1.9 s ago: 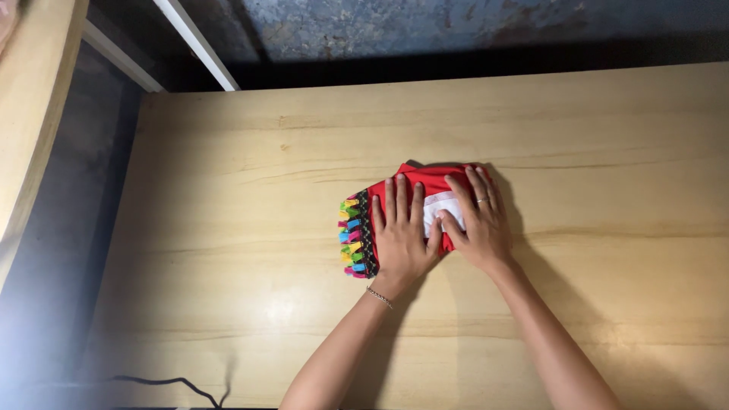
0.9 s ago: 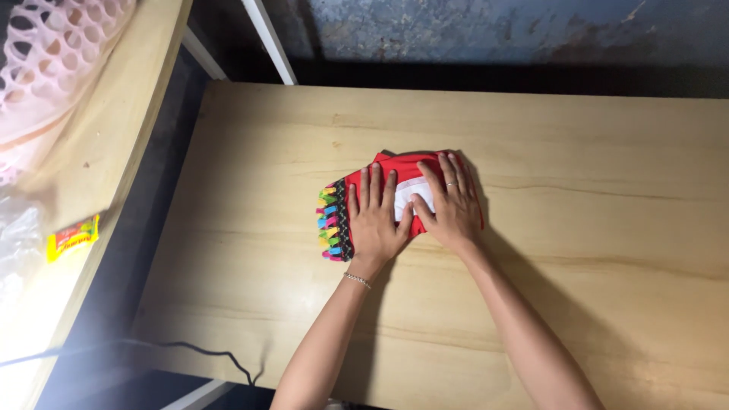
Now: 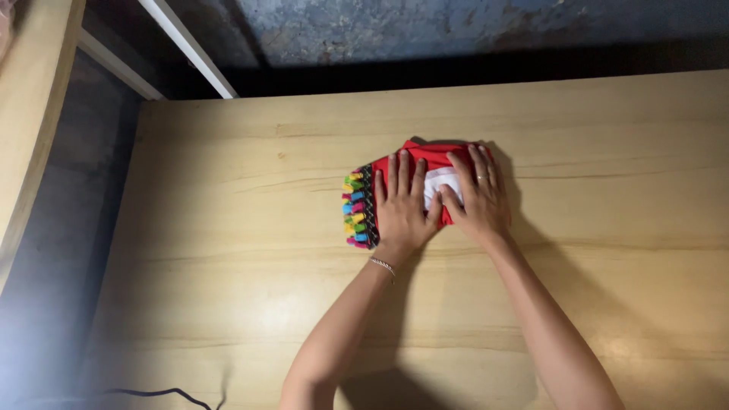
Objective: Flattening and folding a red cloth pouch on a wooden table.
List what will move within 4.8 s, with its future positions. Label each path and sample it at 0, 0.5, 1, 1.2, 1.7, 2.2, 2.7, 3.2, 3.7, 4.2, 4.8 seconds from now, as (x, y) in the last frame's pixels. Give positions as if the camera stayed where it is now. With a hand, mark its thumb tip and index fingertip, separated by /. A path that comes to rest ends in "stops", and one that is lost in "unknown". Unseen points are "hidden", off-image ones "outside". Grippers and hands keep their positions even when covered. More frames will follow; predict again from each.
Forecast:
red cloth pouch with colorful tassels: (425, 191) (417, 191) (440, 229) (451, 220) (461, 182) (478, 208) (496, 221) (500, 185) (508, 208) (520, 224) (530, 181)
left hand: (439, 194)/(418, 157) (432, 193)/(411, 157) (456, 237)/(436, 197) (467, 228)/(445, 187) (476, 183)/(457, 147) (493, 216)/(475, 175) (511, 230)/(494, 186) (516, 188)/(497, 151) (524, 214)/(509, 173) (535, 234)/(523, 189) (547, 182)/(531, 145)
right hand: (445, 187)/(455, 153) (436, 186)/(447, 151) (461, 229)/(471, 192) (471, 221)/(480, 183) (481, 177)/(494, 142) (497, 208)/(513, 173) (516, 223)/(533, 187) (520, 183)/(538, 148) (529, 207)/(550, 172) (541, 227)/(563, 192) (550, 178)/(574, 144)

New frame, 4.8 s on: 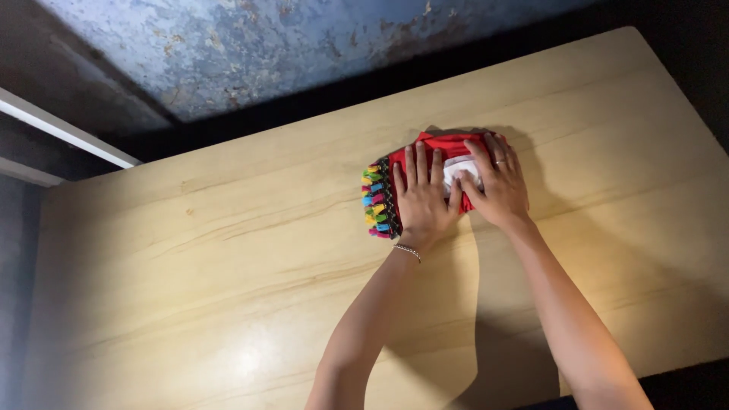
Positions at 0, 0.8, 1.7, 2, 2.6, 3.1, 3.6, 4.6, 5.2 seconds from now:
red cloth pouch with colorful tassels: (443, 181) (464, 240) (466, 209) (470, 247) (492, 184) (517, 227) (515, 230) (426, 231) (397, 219)
left hand: (456, 179)/(434, 148) (479, 251)/(461, 208) (480, 213)/(461, 177) (485, 258)/(470, 214) (506, 187)/(487, 151) (533, 238)/(518, 195) (528, 243)/(517, 199) (440, 239)/(419, 199) (410, 225)/(386, 189)
right hand: (460, 174)/(470, 138) (485, 242)/(498, 206) (484, 206)/(501, 171) (490, 250)/(510, 214) (509, 181)/(529, 145) (537, 231)/(558, 197) (537, 232)/(557, 200) (445, 229)/(456, 191) (416, 216)/(422, 178)

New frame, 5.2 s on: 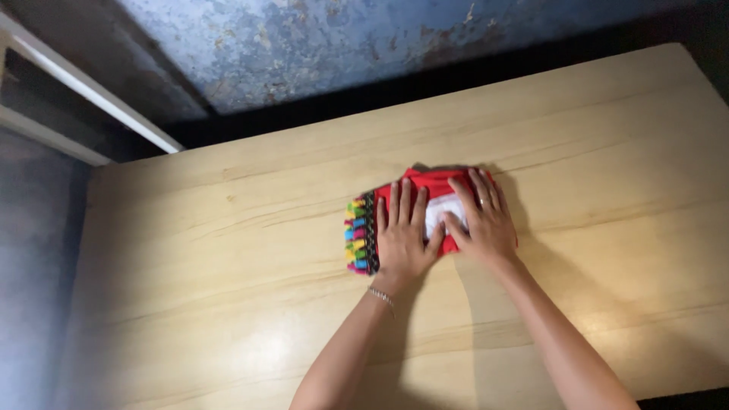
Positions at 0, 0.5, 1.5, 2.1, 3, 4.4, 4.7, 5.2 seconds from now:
red cloth pouch with colorful tassels: (428, 216) (408, 217) (329, 223) (312, 276) (281, 261) (337, 223) (356, 236) (360, 235)
left hand: (442, 223)/(420, 186) (422, 223)/(398, 187) (341, 225)/(314, 196) (325, 280)/(295, 248) (293, 260)/(261, 236) (352, 224)/(323, 194) (371, 239)/(343, 207) (374, 238)/(347, 205)
right hand: (446, 215)/(456, 178) (426, 212)/(434, 177) (344, 214)/(344, 179) (328, 269)/(326, 228) (297, 252)/(289, 215) (357, 216)/(357, 181) (376, 230)/(378, 194) (380, 228)/(382, 193)

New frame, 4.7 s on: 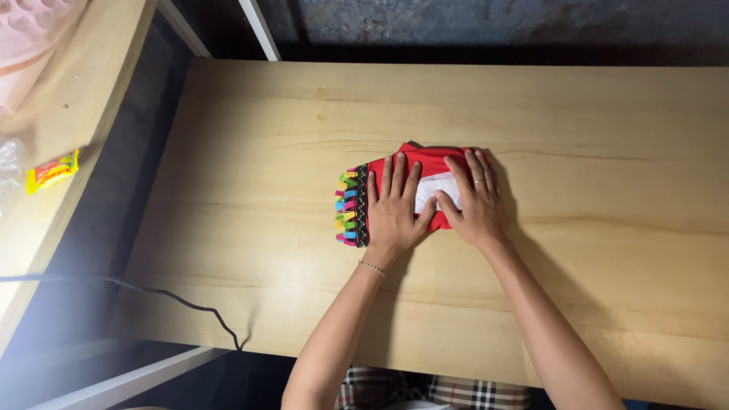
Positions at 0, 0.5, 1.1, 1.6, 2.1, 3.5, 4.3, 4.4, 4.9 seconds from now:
red cloth pouch with colorful tassels: (418, 194) (422, 193) (429, 182) (440, 174) (443, 184) (452, 185) (512, 189) (527, 192) (523, 210)
left hand: (433, 200)/(415, 161) (437, 199)/(419, 160) (443, 187)/(425, 149) (455, 180)/(439, 140) (457, 189)/(439, 150) (467, 193)/(450, 151) (527, 197)/(513, 154) (543, 200)/(530, 157) (538, 219)/(528, 175)
right hand: (439, 193)/(451, 157) (443, 192)/(455, 157) (448, 179)/(462, 146) (461, 171)/(477, 138) (462, 183)/(475, 147) (472, 185)/(487, 151) (532, 193)/(553, 159) (548, 196)/(572, 163) (544, 215)/(569, 182)

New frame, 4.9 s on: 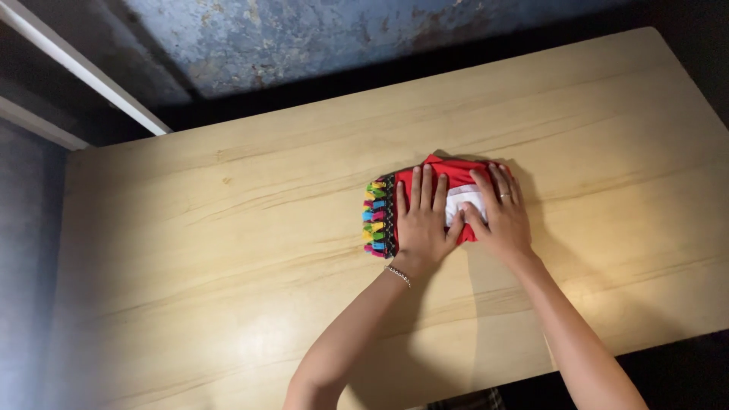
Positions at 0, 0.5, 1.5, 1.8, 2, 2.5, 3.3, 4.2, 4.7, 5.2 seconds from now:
red cloth pouch with colorful tassels: (445, 206) (461, 182) (460, 208) (462, 187) (462, 176) (463, 186) (473, 175) (472, 196) (473, 198) (472, 188)
left hand: (460, 212)/(440, 173) (474, 187)/(452, 149) (472, 213)/(454, 173) (475, 192)/(454, 154) (476, 181)/(454, 143) (478, 194)/(461, 153) (489, 180)/(467, 143) (484, 202)/(468, 161) (484, 204)/(471, 164) (486, 192)/(468, 154)
right hand: (465, 205)/(476, 170) (479, 180)/(492, 145) (478, 205)/(494, 170) (480, 183)/(492, 148) (480, 173)/(492, 137) (483, 186)/(500, 154) (493, 172)/(506, 139) (489, 193)/(507, 162) (491, 195)/(509, 165) (491, 183)/(507, 152)

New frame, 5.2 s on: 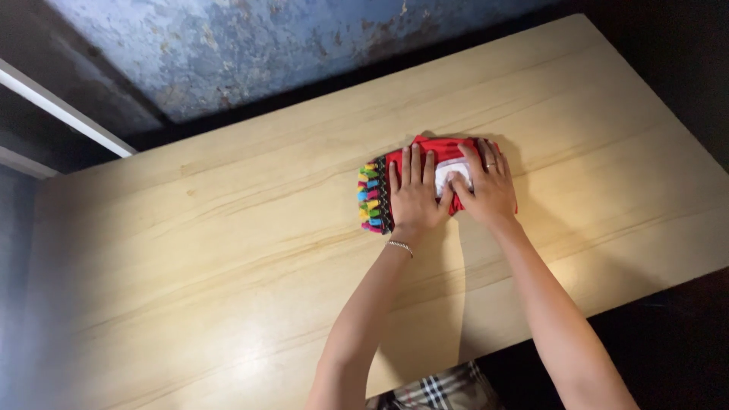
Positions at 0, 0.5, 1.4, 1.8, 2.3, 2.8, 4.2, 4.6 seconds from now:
red cloth pouch with colorful tassels: (436, 182) (440, 212) (441, 199) (440, 192) (433, 173) (424, 210) (362, 183) (351, 190)
left hand: (449, 184)/(428, 150) (453, 218)/(434, 179) (455, 202)/(434, 167) (455, 195)/(432, 160) (447, 173)/(423, 143) (438, 215)/(418, 178) (375, 185)/(348, 155) (368, 190)/(339, 162)
right hand: (453, 175)/(465, 145) (459, 209)/(471, 175) (460, 194)/(471, 161) (458, 185)/(468, 153) (451, 166)/(458, 134) (442, 207)/(454, 172) (378, 178)/(380, 145) (371, 182)/(371, 148)

